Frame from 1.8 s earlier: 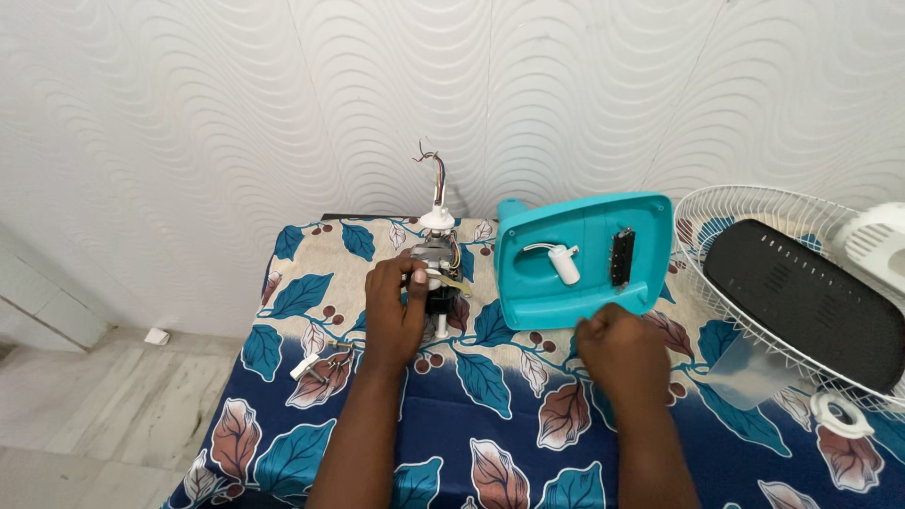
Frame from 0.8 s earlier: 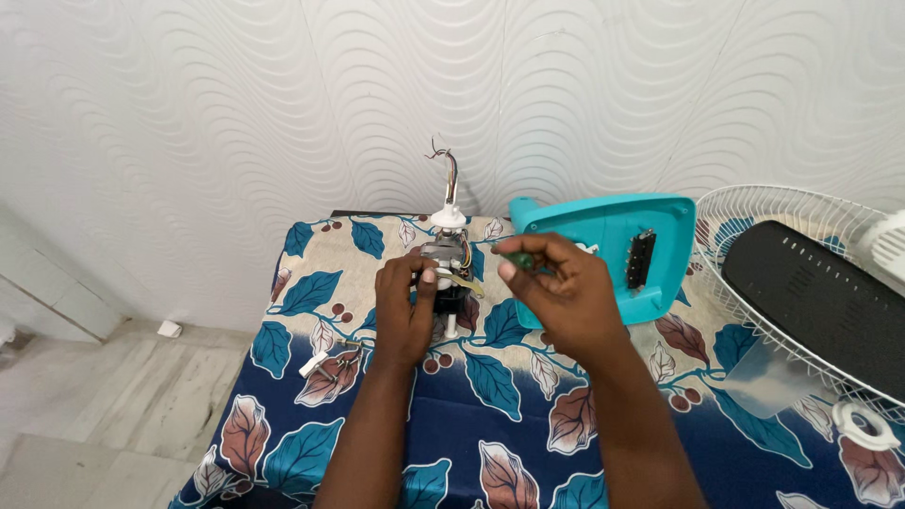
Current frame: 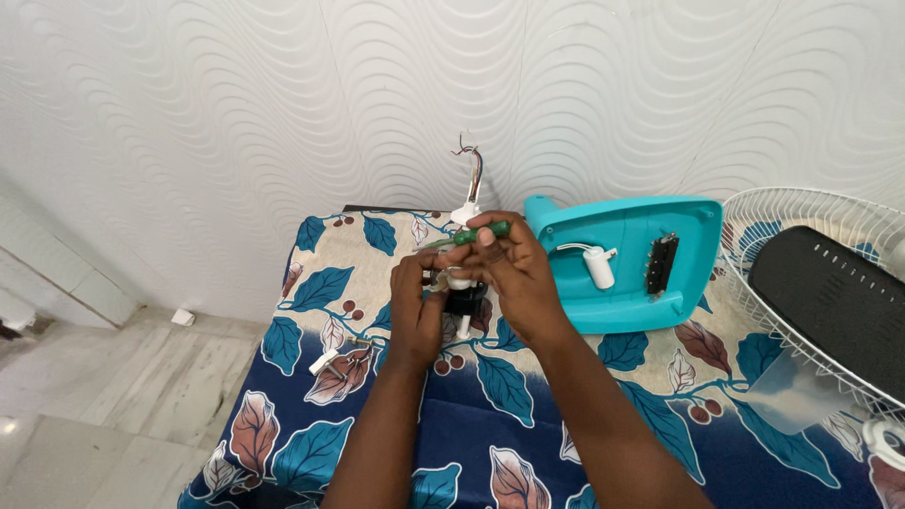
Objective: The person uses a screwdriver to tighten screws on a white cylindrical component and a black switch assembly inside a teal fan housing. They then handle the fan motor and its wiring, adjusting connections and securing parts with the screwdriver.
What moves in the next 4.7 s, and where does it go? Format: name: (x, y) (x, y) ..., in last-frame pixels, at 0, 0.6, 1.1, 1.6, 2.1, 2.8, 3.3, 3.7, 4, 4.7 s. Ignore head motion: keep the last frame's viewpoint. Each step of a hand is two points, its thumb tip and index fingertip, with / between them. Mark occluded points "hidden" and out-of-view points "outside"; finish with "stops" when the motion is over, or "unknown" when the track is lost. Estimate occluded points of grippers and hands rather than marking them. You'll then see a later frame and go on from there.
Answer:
green screwdriver: (464, 238) (468, 229) (464, 227) (451, 221) (439, 227) (446, 228) (447, 222) stops
right hand: (485, 233)/(472, 225) (467, 214)/(466, 216) (464, 210)/(461, 181) (448, 223)/(433, 220) (424, 238)/(447, 227) (426, 236)/(441, 247) (437, 231)/(440, 240) (435, 233)/(440, 234) (434, 237)/(447, 189) (447, 225)/(443, 202)

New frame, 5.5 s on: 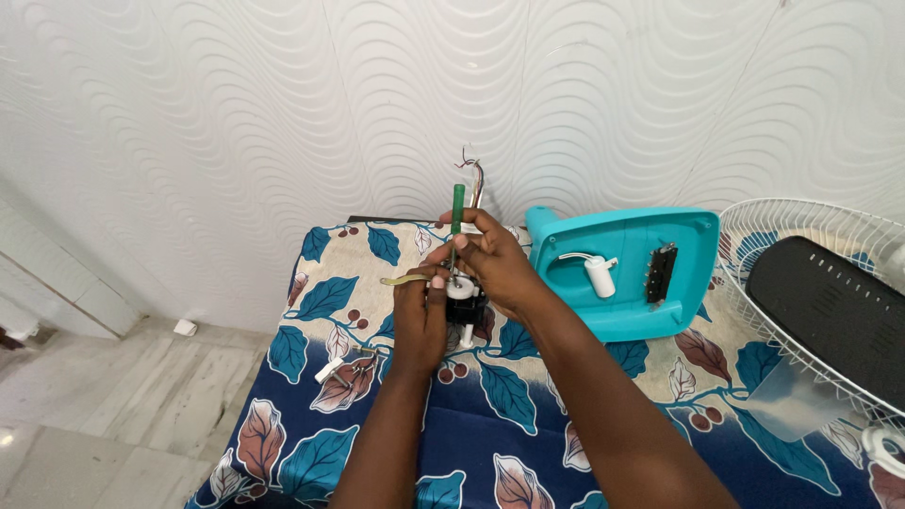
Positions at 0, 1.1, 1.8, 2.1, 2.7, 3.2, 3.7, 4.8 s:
green screwdriver: (455, 232) (449, 231) (450, 224) (452, 225) (507, 277) (499, 313) (499, 322) (491, 328)
left hand: (439, 279)/(447, 270) (479, 297)/(449, 276) (476, 299)/(447, 279) (475, 300)/(444, 277) (479, 298)/(447, 275) (477, 296)/(462, 271) (466, 293)/(460, 268) (454, 283)/(442, 267)
right hand: (454, 234)/(441, 223) (444, 226)/(434, 187) (438, 228)/(445, 190) (439, 227)/(450, 189) (488, 278)/(505, 245) (489, 314)/(491, 301) (470, 327)/(488, 301) (465, 330)/(475, 308)

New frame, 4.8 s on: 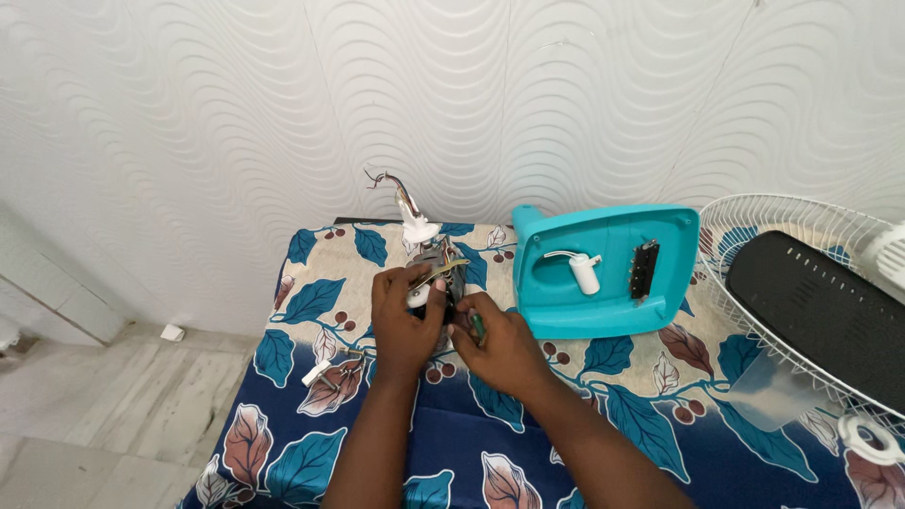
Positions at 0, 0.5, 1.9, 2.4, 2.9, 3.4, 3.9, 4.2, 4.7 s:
fan motor with wires: (436, 277) (435, 279) (420, 275) (402, 271) (410, 270) (403, 271) stops
green screwdriver: (477, 327) (489, 320) (524, 297) (508, 304) (503, 310) (581, 299) (651, 289) (654, 292) (643, 316)
teal fan base housing: (607, 270) (607, 270) (606, 271) (594, 274) (574, 277) (567, 277) (563, 265) stops
left hand: (439, 283)/(426, 267) (427, 278)/(411, 270) (439, 280)/(395, 267) (421, 275)/(376, 267) (435, 283)/(392, 259) (505, 324)/(485, 301) (494, 294)/(487, 296) (491, 293)/(486, 287) (490, 291)/(485, 287)
right hand: (451, 329)/(461, 307) (466, 310)/(475, 305) (506, 283)/(522, 294) (490, 287)/(505, 301) (480, 293)/(491, 301) (585, 258)/(581, 286) (644, 269)/(642, 290) (647, 265)/(652, 294) (664, 260)/(667, 276)

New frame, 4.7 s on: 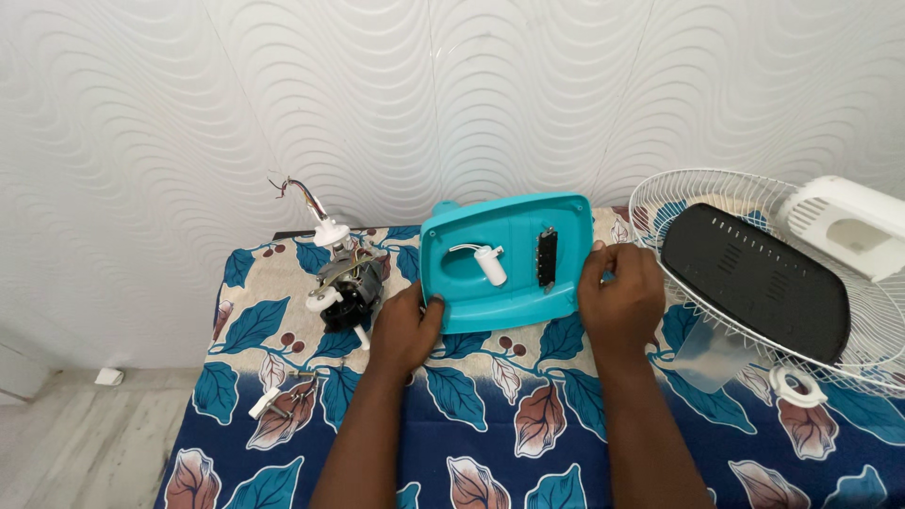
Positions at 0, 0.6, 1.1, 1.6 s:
green screwdriver: (592, 302) (583, 332) stops
black base cover plate: (755, 283) (757, 287) (770, 281) (689, 186)
right hand: (601, 247)/(606, 262) (641, 252)/(688, 247) (669, 244)/(698, 239) (668, 208)/(684, 216)

